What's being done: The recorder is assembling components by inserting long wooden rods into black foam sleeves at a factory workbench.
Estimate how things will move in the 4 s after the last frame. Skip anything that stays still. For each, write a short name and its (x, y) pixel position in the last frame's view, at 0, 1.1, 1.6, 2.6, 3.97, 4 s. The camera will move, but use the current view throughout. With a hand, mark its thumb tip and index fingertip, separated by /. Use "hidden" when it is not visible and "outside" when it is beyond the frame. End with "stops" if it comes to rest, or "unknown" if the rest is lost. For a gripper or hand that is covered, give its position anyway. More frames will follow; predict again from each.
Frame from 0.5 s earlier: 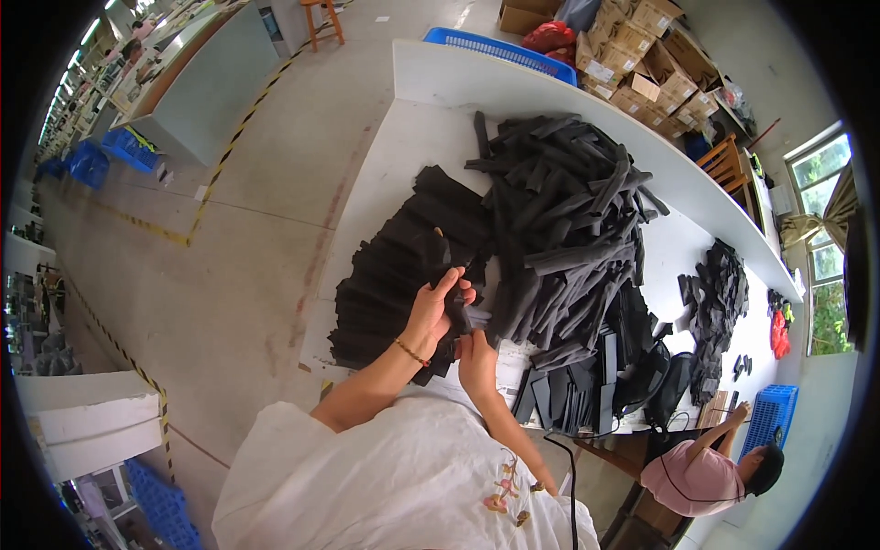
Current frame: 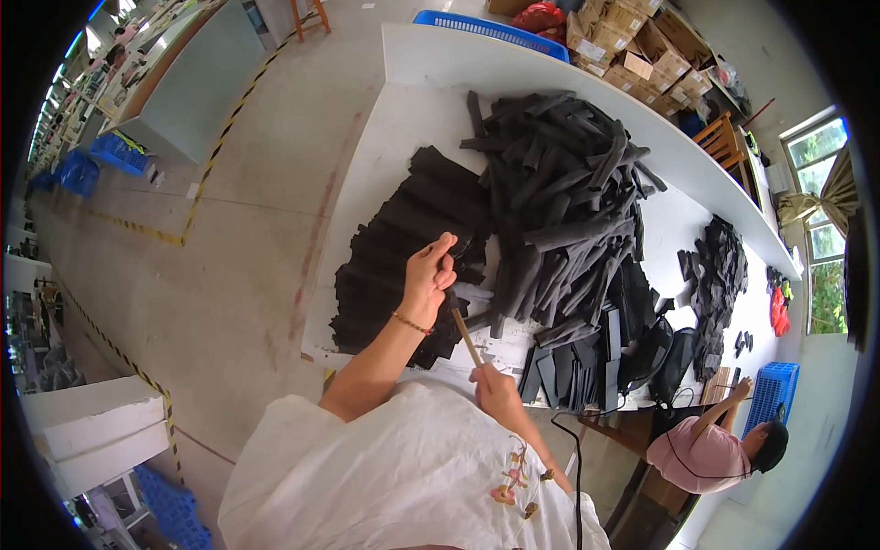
long wooden rod: (462, 330) (474, 291) (542, 193) (573, 206) (509, 256) (509, 256)
black foam sleeve: (451, 289) (439, 243) (501, 258) (500, 274) hidden hidden
left hand: (447, 238)/(454, 246) (400, 204)/(417, 211) (501, 285)/(496, 301) (457, 222)/(466, 227) (451, 217)/(450, 214) (450, 217)/(448, 215)
right hand: (477, 373)/(478, 379) (483, 349)/(489, 350) (514, 251)/(511, 255) (532, 261)/(527, 264) (542, 294)/(541, 283) (541, 293)/(541, 283)

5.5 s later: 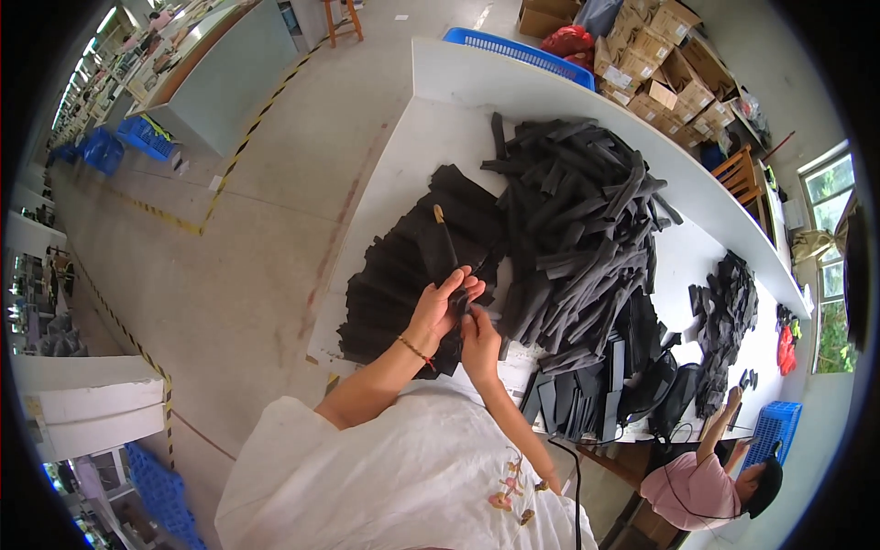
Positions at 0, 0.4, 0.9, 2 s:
long wooden rod: (452, 254) (457, 327) (495, 304) (565, 194)
black foam sleeve: (454, 264) (447, 285) (436, 276) (520, 302)
left hand: (458, 270)/(467, 270) (451, 247)/(457, 252) (405, 208)/(420, 211) (498, 257)/(499, 263)
right hand: (468, 316)/(467, 310) (463, 356)/(458, 355) (484, 368)/(492, 363) (550, 264)/(544, 279)

